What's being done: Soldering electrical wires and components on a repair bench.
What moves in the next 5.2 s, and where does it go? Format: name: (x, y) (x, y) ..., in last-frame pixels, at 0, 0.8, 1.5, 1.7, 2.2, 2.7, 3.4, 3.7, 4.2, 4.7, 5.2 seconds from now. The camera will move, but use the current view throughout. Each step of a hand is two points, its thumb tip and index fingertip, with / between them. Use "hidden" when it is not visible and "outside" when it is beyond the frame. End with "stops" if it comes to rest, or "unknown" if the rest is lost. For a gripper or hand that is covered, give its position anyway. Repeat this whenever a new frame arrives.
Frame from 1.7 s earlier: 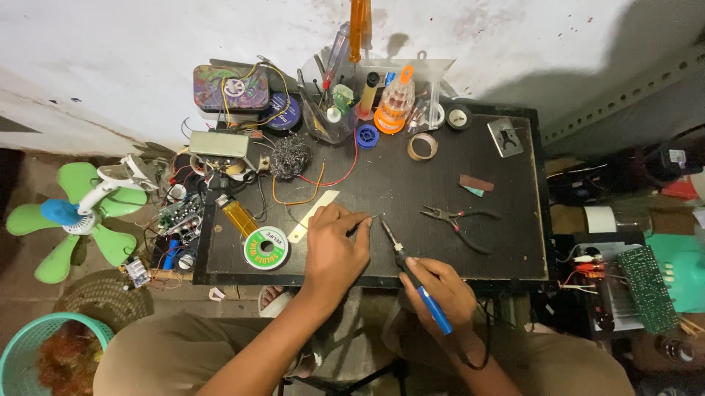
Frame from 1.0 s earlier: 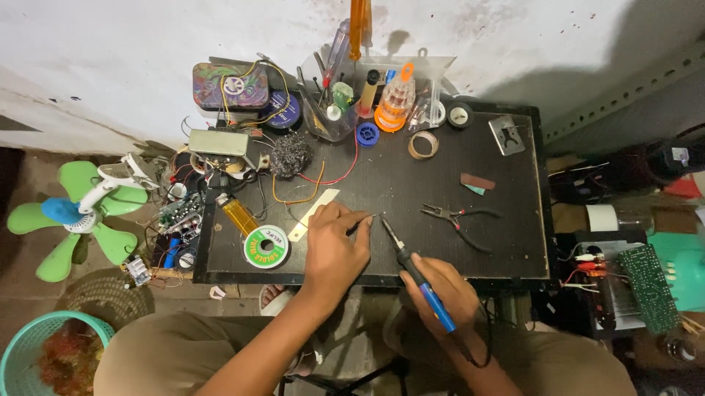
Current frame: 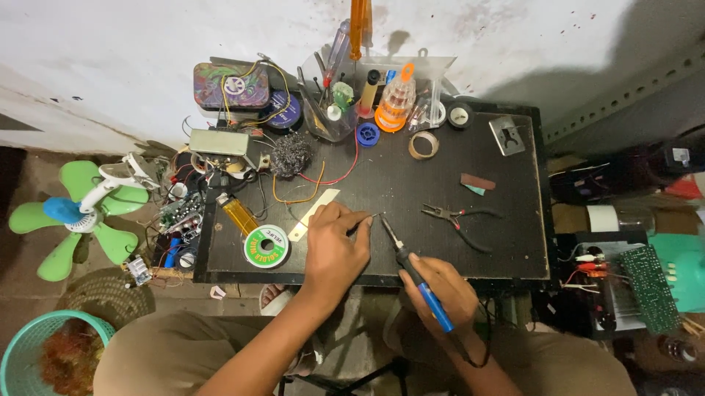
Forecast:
blue-handled soldering iron: (414, 275) (436, 269) (476, 242) (435, 252) (375, 241) (387, 232) (411, 247) (417, 256) stops
small piece of sandpaper: (477, 183) (477, 183) (477, 183) (477, 183) (477, 183) (477, 183) (470, 174) (456, 174) (463, 179) (471, 177) (447, 187)
strand of solder wire: (372, 217) (370, 212) (365, 253) stops
left hand: (366, 219)/(371, 214) (366, 216)/(367, 210) (446, 242)/(453, 241) (437, 236)/(455, 226) (378, 225)/(404, 223) (389, 231)/(403, 255) (418, 253)/(420, 276) (426, 261)/(426, 282) (412, 256)/(425, 285) stops
right hand: (400, 274)/(411, 258) (421, 263)/(435, 249) (476, 247)/(489, 237) (435, 257)/(448, 250) (394, 371)/(392, 364) (504, 212)/(508, 193) (496, 191)/(500, 181) (485, 187)/(480, 178) (492, 196)/(487, 176) (500, 193)/(491, 180) (474, 203)/(468, 191)

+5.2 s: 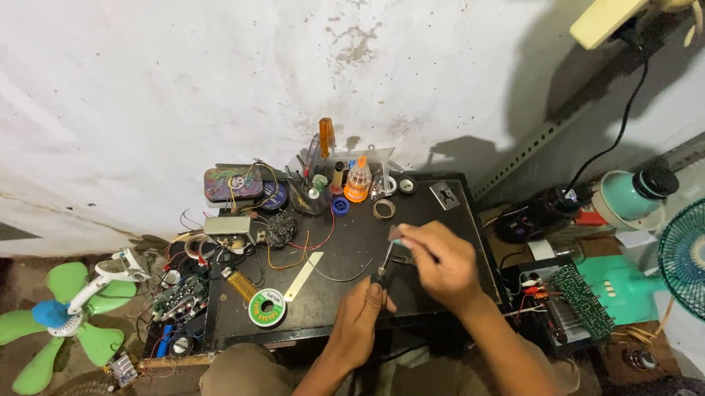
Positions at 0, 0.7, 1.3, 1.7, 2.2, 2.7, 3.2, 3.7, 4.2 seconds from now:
blue-handled soldering iron: (378, 284) (375, 281) (376, 284) (381, 283) (380, 302) stops
small piece of sandpaper: (395, 234) (419, 221) (396, 240) (420, 227) (411, 228) (412, 225) (417, 230) (425, 229) (417, 237)
left hand: (375, 284)/(393, 310) (375, 285)/(372, 302) (382, 290)/(374, 301) (376, 284)/(388, 309) (374, 281)/(384, 319) (372, 278)/(379, 318) stops
right hand: (407, 239)/(401, 232) (426, 226)/(421, 219) (403, 247)/(398, 238) (430, 231)/(426, 220) (416, 232)/(411, 226) (419, 226)/(413, 220) (423, 231)/(420, 224) (432, 232)/(428, 223) (424, 240)/(421, 231)

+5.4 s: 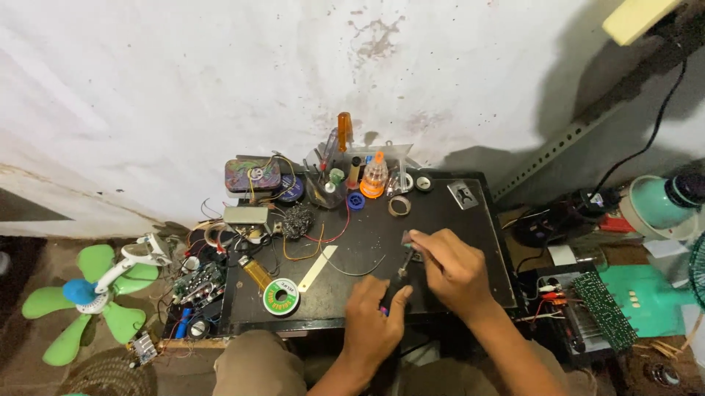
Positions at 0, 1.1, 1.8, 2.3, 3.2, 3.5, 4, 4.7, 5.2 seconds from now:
blue-handled soldering iron: (397, 282) (359, 256) (362, 259) (362, 258) (360, 256) (360, 255) (362, 259) (366, 262) (353, 263)
small piece of sandpaper: (408, 239) (446, 236) stops
black-handled pliers: (416, 259) (416, 259) (407, 277) (393, 275) (393, 274) (389, 279) stops
left hand: (406, 290)/(394, 289) (367, 277)/(362, 274) (362, 274)/(366, 277) (355, 281)/(364, 280) (368, 270)/(371, 269) (367, 271)/(370, 270) (366, 274)/(369, 275) (368, 280)/(371, 283) (362, 260)/(380, 263)
right hand: (421, 240)/(414, 233) (437, 284)/(442, 252) (410, 290)/(412, 284) (393, 293)/(407, 279) (395, 282)/(399, 267) (381, 252)/(380, 254) (378, 253)/(376, 256) (376, 254)/(376, 257) (402, 287)/(401, 298)

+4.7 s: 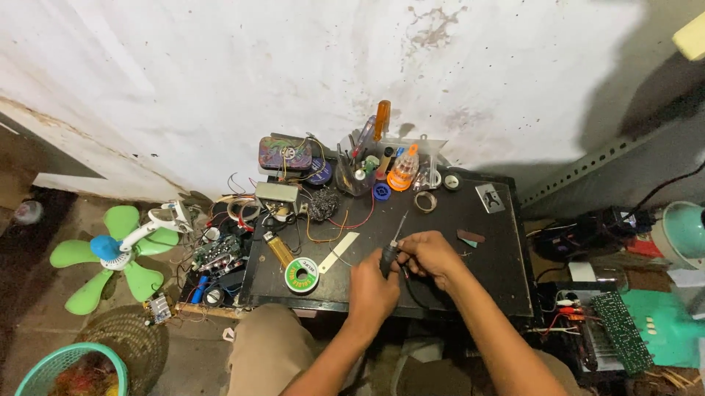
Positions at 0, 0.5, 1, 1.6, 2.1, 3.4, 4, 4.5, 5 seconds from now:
blue-handled soldering iron: (390, 252) (381, 250) (457, 259) (523, 271) (504, 283) (474, 292) (441, 285) (434, 281) (431, 287)
strand of solder wire: (343, 262) (343, 262) (343, 262) (343, 262) hidden (392, 244) (395, 235) (395, 230) (395, 236)
left hand: (390, 270)/(393, 273) (391, 248)/(406, 254) (465, 262)/(483, 265) (387, 231)/(389, 226) (371, 214)/(368, 206) (383, 244)/(387, 237) (388, 239)/(388, 236) stops
right hand: (399, 245)/(398, 249) (424, 281)/(421, 292) (439, 326)/(443, 275) (550, 291)/(532, 272) (527, 289)/(508, 273) (476, 290)/(469, 273) (441, 287)/(439, 269) (432, 287)/(432, 269) (428, 293)/(430, 278)

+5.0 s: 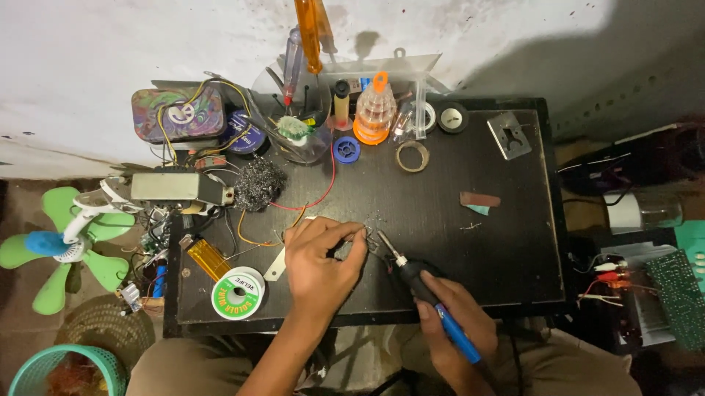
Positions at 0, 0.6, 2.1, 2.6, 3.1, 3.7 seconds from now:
strand of solder wire: (367, 228) (364, 232) (363, 230) (341, 227) (351, 236) (357, 240)
left hand: (361, 231)/(364, 230) (361, 233)/(364, 232) (355, 237)/(362, 231) (345, 253)/(336, 225) (346, 240)/(350, 232) (350, 241)/(351, 241)

